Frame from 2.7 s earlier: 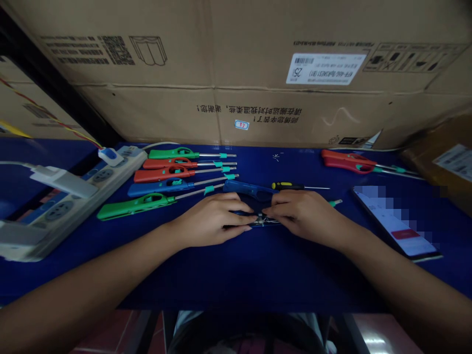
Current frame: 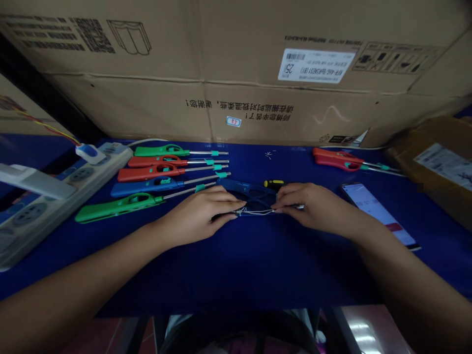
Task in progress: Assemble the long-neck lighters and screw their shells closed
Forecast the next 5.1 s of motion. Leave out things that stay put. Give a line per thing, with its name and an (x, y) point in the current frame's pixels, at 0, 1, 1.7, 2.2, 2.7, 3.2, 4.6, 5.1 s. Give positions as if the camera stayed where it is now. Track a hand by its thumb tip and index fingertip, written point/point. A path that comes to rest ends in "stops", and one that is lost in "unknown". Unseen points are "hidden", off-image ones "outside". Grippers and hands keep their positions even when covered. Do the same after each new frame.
open blue long-neck lighter: (256, 207) (256, 208) (252, 212) (252, 211) (253, 212) (254, 213) (255, 217) (255, 218)
left hand: (236, 216)/(252, 207) (233, 214)/(250, 212) (231, 218)/(251, 218) (231, 218)/(254, 215) (228, 219)/(253, 218) (226, 220)/(251, 219) (222, 221)/(256, 222) (222, 223)/(254, 224)
right hand: (280, 207)/(275, 215) (271, 207)/(272, 209) (261, 217)/(258, 220) (264, 213)/(259, 218) (264, 216)/(259, 221) (270, 218)/(266, 224) (264, 217)/(263, 221) (266, 220)/(263, 224)

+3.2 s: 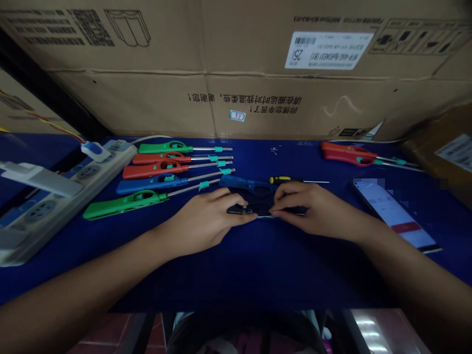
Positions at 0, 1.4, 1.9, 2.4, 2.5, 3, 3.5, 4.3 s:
right hand: (276, 216)/(272, 222) (271, 215)/(269, 219) (272, 218)/(269, 222) (278, 219)/(271, 223) (278, 220)/(271, 223) (273, 218)/(269, 222) (277, 226)/(272, 225) (279, 221)/(271, 224)

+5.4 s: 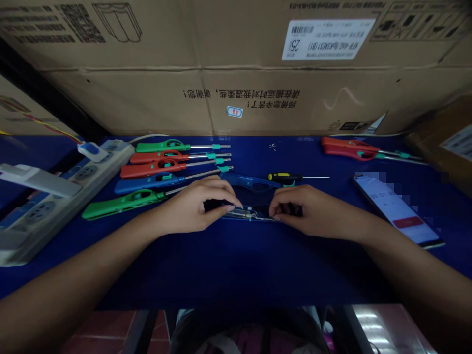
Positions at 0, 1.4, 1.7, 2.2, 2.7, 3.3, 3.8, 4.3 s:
left hand: (234, 207)/(244, 209) (231, 216)/(240, 210) (231, 221)/(241, 210) (244, 220)/(249, 212) (245, 216)/(250, 206) (241, 211)/(249, 206) (238, 213)/(250, 203) (242, 223)/(258, 221)
right hand: (280, 216)/(272, 221) (280, 214)/(275, 218) (280, 213)/(275, 218) (275, 215)/(271, 219) (274, 215)/(272, 219) (276, 216)/(271, 219) (270, 216)/(265, 223) (275, 213)/(269, 215)

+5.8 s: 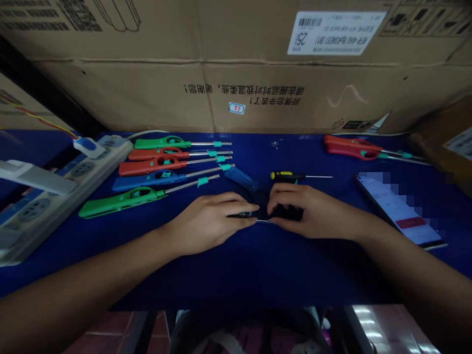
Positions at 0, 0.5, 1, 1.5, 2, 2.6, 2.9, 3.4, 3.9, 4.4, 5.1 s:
small teal plastic trigger: (295, 182) (295, 182) (295, 182) (295, 182) (281, 187) (279, 189) (277, 189) (270, 200) (267, 206) (263, 211) (260, 211)
right hand: (276, 219)/(270, 219) (276, 220)/(268, 219) (275, 219)/(264, 220) (300, 181)/(291, 181) (282, 189)/(282, 191) (278, 187)/(268, 183) (274, 189)/(265, 183) (269, 205)/(261, 197) (271, 211)/(271, 203) (275, 211)/(271, 216) (276, 210)/(275, 217)

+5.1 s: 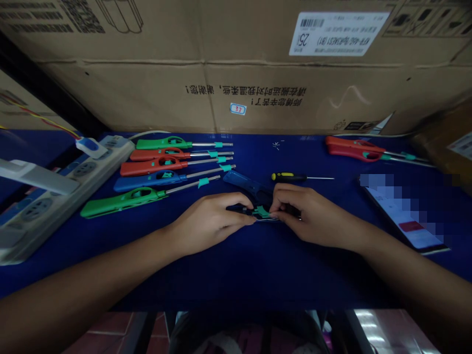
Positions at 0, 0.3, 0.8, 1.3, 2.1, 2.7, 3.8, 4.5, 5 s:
left hand: (248, 222)/(259, 223) (248, 221)/(259, 223) (248, 221)/(257, 223) (249, 221)/(257, 221) (249, 221)/(259, 221) (251, 222)/(259, 220) (248, 220)/(261, 223) (249, 221)/(263, 222) (252, 222)/(256, 200)
right hand: (277, 212)/(275, 218) (278, 211)/(277, 218) (277, 210)/(277, 216) (274, 211)/(274, 216) (272, 215)/(272, 218) (272, 213)/(271, 218) (273, 217)/(272, 224) (267, 217)/(266, 206) (264, 220)/(266, 209)

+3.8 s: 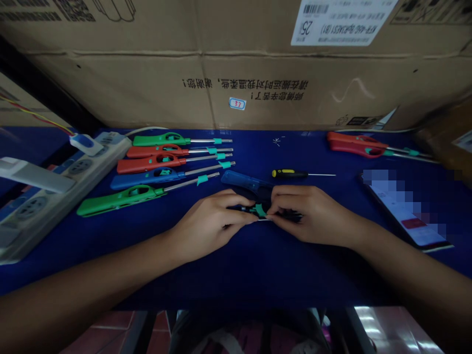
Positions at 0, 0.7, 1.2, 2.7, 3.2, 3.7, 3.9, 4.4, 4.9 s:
open blue long-neck lighter: (260, 214) (259, 213) (255, 213) (256, 206) (256, 204) (250, 205) (250, 209) stops
small teal plastic trigger: (259, 210) (259, 209) (258, 212) (259, 206) (266, 204) (264, 201) hidden hidden hidden
left hand: (248, 218)/(262, 221) (249, 219)/(263, 220) (252, 220)/(256, 197) (249, 204)/(255, 202) (236, 209)/(244, 197) (232, 209)/(235, 205) (240, 211)/(242, 208) (243, 213)/(250, 202) (244, 214)/(250, 200)
right hand: (273, 215)/(272, 222) (267, 215)/(266, 204) (264, 217)/(266, 206) (268, 212)/(259, 195) (276, 206)/(268, 193) (263, 211)/(253, 198) (256, 218)/(246, 207) (258, 211)/(248, 207) (259, 211)/(244, 206)

